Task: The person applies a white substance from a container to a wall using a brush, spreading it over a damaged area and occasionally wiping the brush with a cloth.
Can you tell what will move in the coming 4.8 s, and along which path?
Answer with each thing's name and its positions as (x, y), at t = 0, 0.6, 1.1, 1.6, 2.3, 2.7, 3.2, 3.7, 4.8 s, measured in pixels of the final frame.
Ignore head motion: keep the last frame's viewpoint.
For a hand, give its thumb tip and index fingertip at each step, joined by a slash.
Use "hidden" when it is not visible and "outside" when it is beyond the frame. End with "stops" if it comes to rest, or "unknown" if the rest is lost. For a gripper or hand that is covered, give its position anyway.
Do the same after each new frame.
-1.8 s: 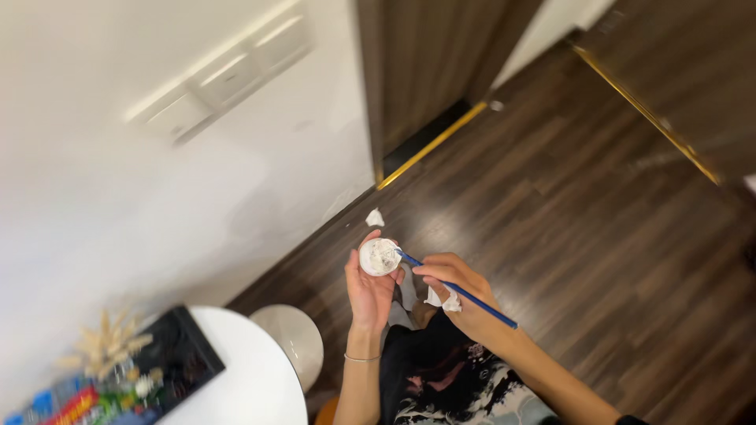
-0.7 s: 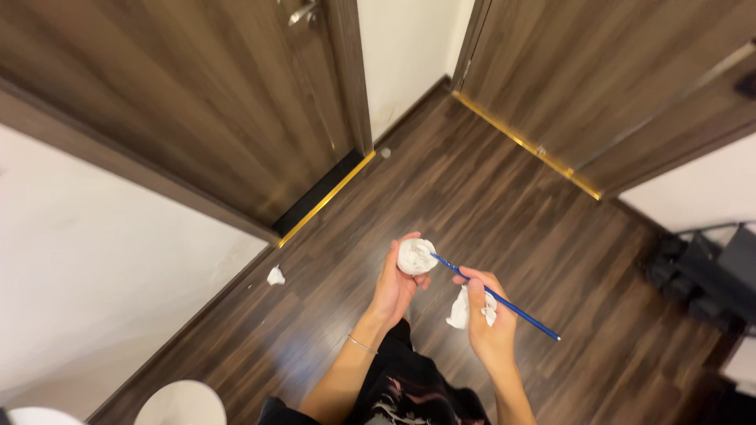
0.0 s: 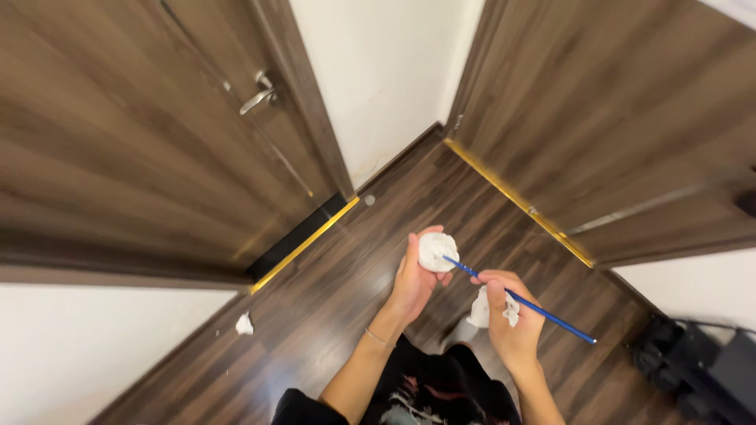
small round tub of white paste: (438, 251) (436, 227) (434, 227) (431, 216) (403, 226) (400, 229) (399, 230) (397, 230) (391, 228)
long blue paintbrush: (517, 299) (521, 239) (526, 237) (521, 224) (484, 217) (485, 216) (485, 223) (484, 215) (467, 188)
crumpled white tissue: (491, 308) (503, 254) (511, 250) (502, 237) (462, 241) (466, 242) (464, 248) (468, 240) (476, 214)
left hand: (409, 234)/(441, 228) (412, 219)/(432, 206) (409, 213)/(429, 206) (404, 214)/(417, 193) (380, 223)/(392, 206) (378, 224)/(390, 209) (376, 225)/(390, 211) (374, 224)/(387, 210) (373, 225)/(384, 210)
right hand: (491, 284)/(483, 278) (492, 233)/(484, 228) (485, 235)/(486, 225) (480, 217)/(482, 211) (443, 216)/(444, 218) (447, 218)/(445, 220) (448, 226)/(444, 228) (456, 214)/(449, 222) (495, 199)/(456, 176)

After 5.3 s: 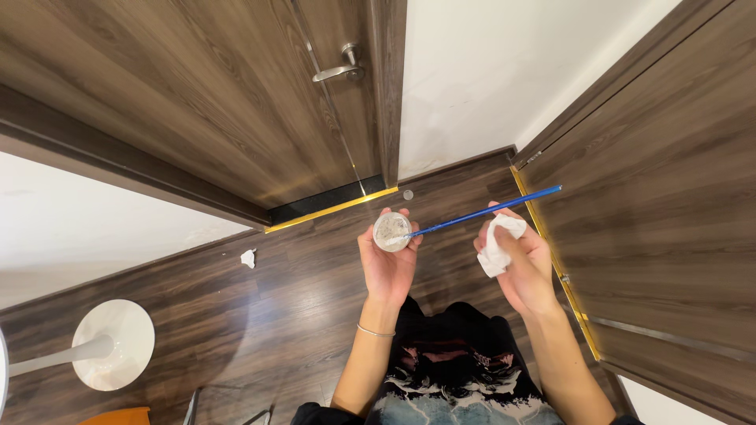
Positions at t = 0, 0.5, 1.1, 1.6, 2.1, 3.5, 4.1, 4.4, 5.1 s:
small round tub of white paste: (392, 231) (387, 231) (393, 231) (400, 232) (406, 234) (416, 239) stops
long blue paintbrush: (477, 214) (472, 210) (481, 212) (492, 215) (492, 213) (509, 240) stops
crumpled white tissue: (500, 243) (528, 250) (520, 263) (470, 227) (470, 221) (484, 247) (485, 249) (486, 250) (480, 239)
left hand: (372, 224)/(388, 211) (367, 225)/(383, 211) (371, 223)/(389, 210) (376, 226)/(394, 208) (379, 228)/(399, 210) (397, 231)/(416, 217) (403, 228)/(422, 220) stops
right hand: (499, 231)/(491, 208) (529, 238)/(516, 227) (513, 247)/(507, 237) (480, 231)/(491, 232) (483, 226)/(502, 229) (489, 242)/(481, 251) (501, 228)/(497, 245) (490, 248)/(486, 241) (486, 245)/(479, 238)

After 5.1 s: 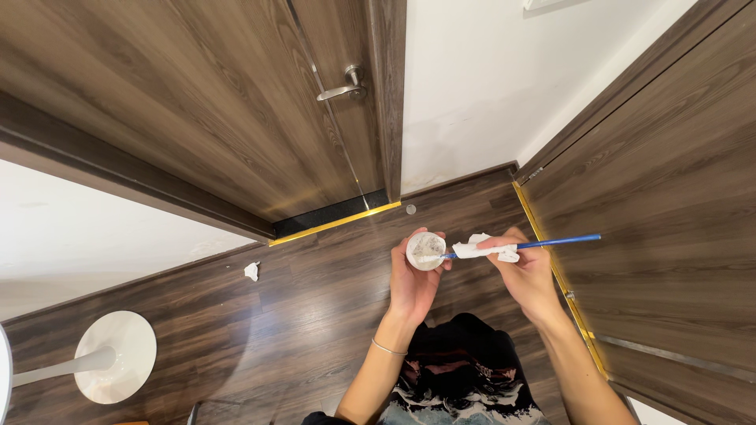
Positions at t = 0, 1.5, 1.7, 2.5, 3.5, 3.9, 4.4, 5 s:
small round tub of white paste: (425, 250) (426, 251) (430, 236) (434, 195) (429, 192) (424, 193) (422, 196) (418, 198)
long blue paintbrush: (514, 247) (507, 280) (503, 264) (479, 199) (473, 163) (472, 156) (464, 157) (454, 159)
crumpled white tissue: (484, 248) (465, 276) (465, 258) (460, 201) (462, 165) (463, 158) (457, 158) (446, 161)
left hand: (404, 239)/(425, 231) (407, 238)/(426, 230) (413, 225)/(429, 217) (420, 190)/(431, 185) (419, 190)/(430, 184) (414, 191)/(423, 185) (412, 194)/(420, 188) (408, 197)/(417, 190)
right hand: (490, 254)/(483, 247) (469, 266)/(458, 264) (473, 252)/(461, 247) (466, 195)/(463, 196) (464, 161)/(463, 162) (466, 152)/(465, 154) (460, 153)/(458, 154) (449, 156)/(447, 157)

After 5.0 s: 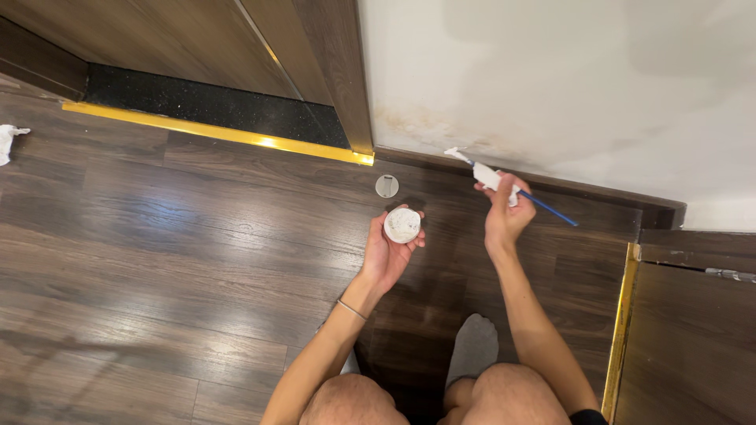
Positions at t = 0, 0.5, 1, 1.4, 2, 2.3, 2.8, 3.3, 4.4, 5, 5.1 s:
right hand: (507, 178)/(500, 173) (526, 178)/(514, 174) (503, 172)/(495, 175) (513, 179)/(502, 179) (504, 172)/(495, 170) (507, 174)/(497, 171) (508, 174)/(497, 170) (504, 170)/(494, 171) (514, 180)/(506, 179) (511, 170)/(504, 168) (511, 174)/(503, 172)

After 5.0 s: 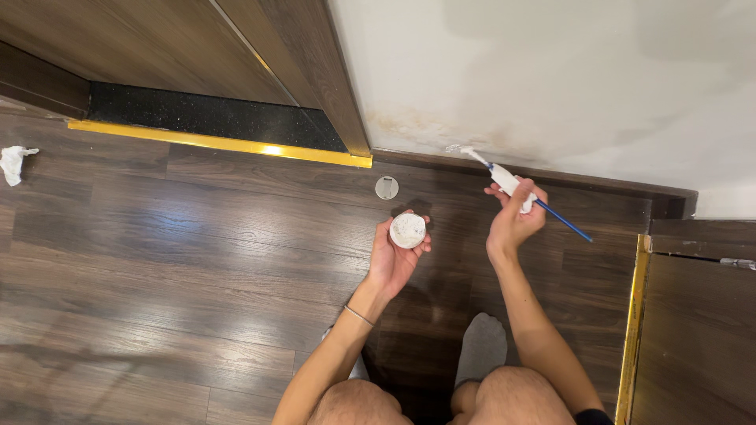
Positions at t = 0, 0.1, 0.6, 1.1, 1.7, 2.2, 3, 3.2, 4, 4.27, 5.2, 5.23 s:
long blue paintbrush: (527, 194) (527, 198) (511, 193) (509, 190) (500, 204) (496, 207) (493, 207) (498, 199) (476, 199) (462, 197) stops
crumpled white tissue: (510, 185) (509, 190) (492, 184) (488, 181) (481, 194) (478, 191) (477, 190) (481, 182) (462, 180) (447, 175) stops
right hand: (527, 183)/(519, 180) (526, 186)/(518, 184) (504, 183)/(499, 173) (495, 175)/(499, 179) (484, 194)/(490, 184) (480, 201)/(481, 191) (478, 198)/(479, 190) (486, 189)/(488, 182) (461, 190)/(462, 182) (451, 193)/(450, 183) (456, 201)/(453, 187) (455, 200)/(451, 188)

